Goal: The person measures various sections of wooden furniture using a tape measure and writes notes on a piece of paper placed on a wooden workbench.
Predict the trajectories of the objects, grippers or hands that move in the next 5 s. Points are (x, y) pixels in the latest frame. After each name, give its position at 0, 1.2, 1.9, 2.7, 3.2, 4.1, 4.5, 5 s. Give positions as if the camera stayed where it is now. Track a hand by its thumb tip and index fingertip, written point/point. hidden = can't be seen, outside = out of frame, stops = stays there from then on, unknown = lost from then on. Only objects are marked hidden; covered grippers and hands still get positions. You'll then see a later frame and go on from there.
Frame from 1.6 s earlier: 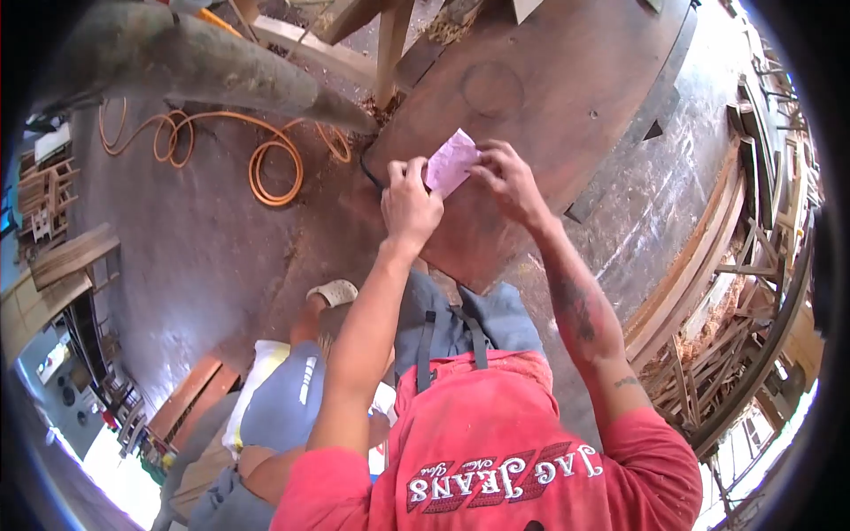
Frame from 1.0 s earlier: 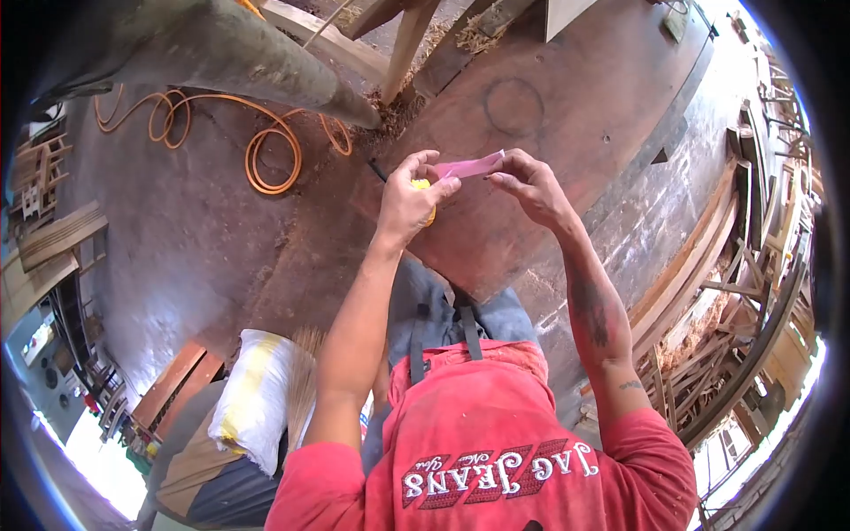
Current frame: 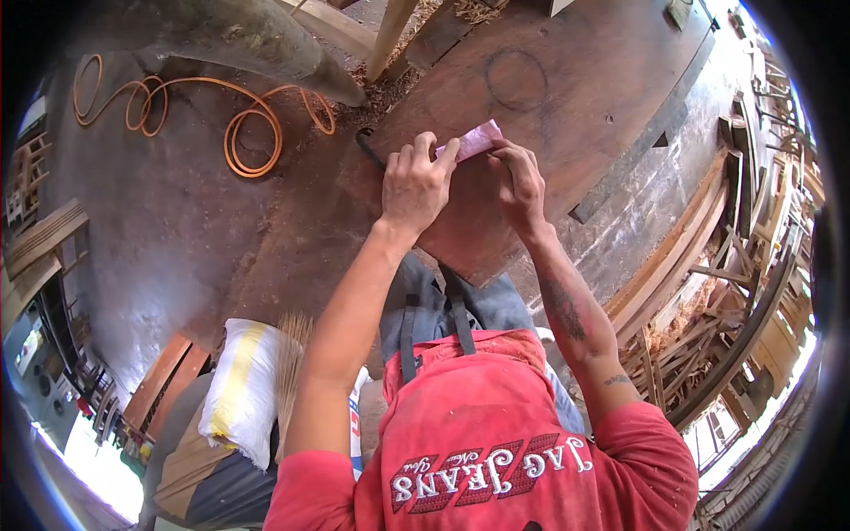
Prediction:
folded pink paper: (470, 142) (484, 159) (487, 161) (494, 159) stops
left hand: (448, 165)/(452, 141) (456, 184)/(482, 162) (450, 188)/(484, 167) (456, 193)/(479, 171) stops
right hand: (494, 160)/(498, 152) (509, 141)/(510, 135) (506, 165)/(512, 157) (494, 172)/(500, 162) stops

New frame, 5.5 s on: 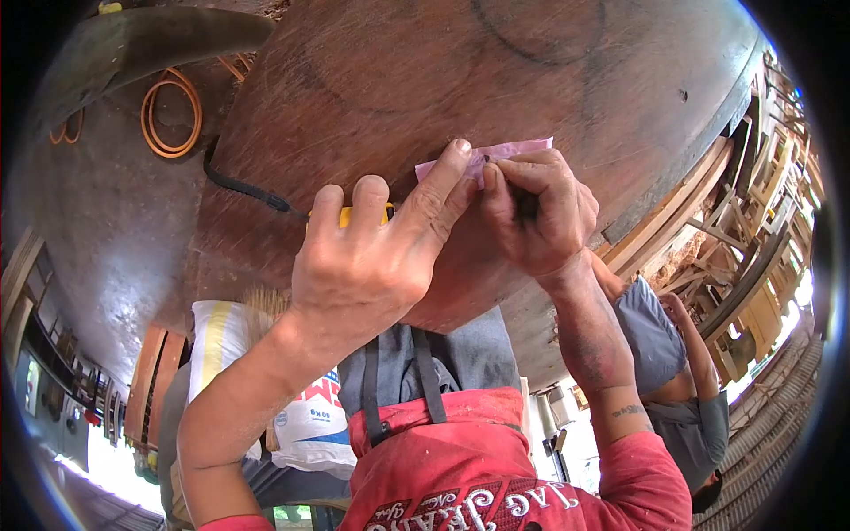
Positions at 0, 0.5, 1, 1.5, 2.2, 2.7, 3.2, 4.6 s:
short pencil stub: (489, 161) (487, 163) (491, 163) (479, 182) (478, 183) (493, 162) (493, 169) (470, 183)
left hand: (414, 227)/(456, 178) (411, 225)/(451, 178) (414, 223)/(454, 179) (410, 228)/(453, 180) (409, 232)/(451, 185) (406, 232)/(452, 181) (409, 233)/(453, 180) (408, 233)/(436, 189)
right hand: (486, 169)/(503, 168) (485, 170)/(504, 170) (487, 172)/(506, 172) (475, 191)/(498, 193) (475, 192)/(497, 194) (489, 172)/(512, 172) (485, 180)/(509, 182) (465, 197)/(485, 195)

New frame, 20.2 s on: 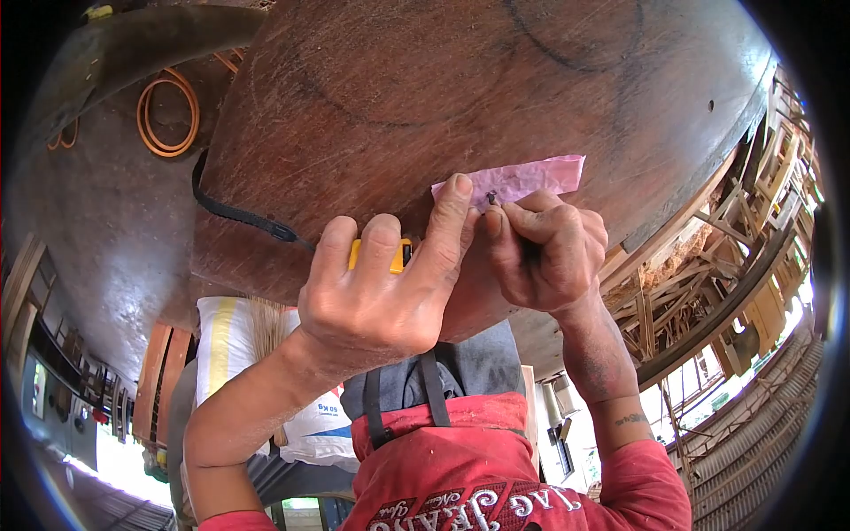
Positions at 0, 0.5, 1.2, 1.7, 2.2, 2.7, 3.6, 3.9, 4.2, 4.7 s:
folded pink paper: (509, 183) (509, 182) (501, 175) (503, 176) (502, 176) (502, 178) (506, 162) (513, 159) stops
yellow tape measure with black strap: (373, 256) (375, 250) (363, 239) (368, 238) (367, 239) (369, 242) (389, 218) (364, 243) (393, 298) (498, 393)
left hand: (430, 245)/(451, 209) (426, 244)/(460, 202) (419, 244)/(444, 202) (430, 237)/(440, 209) (430, 237)/(441, 208) (426, 241)/(445, 204) (405, 209)/(459, 178) (398, 218)/(379, 194) (427, 285)/(359, 266) (513, 384)/(510, 373)
right hand: (484, 213)/(511, 218) (497, 218)/(520, 220) (472, 206)/(493, 209) (474, 209)/(496, 213) (476, 210)/(498, 214) (475, 211)/(494, 214) (558, 151)/(557, 149) (549, 204)/(536, 203) (549, 288)/(539, 284) (520, 408)/(519, 385)

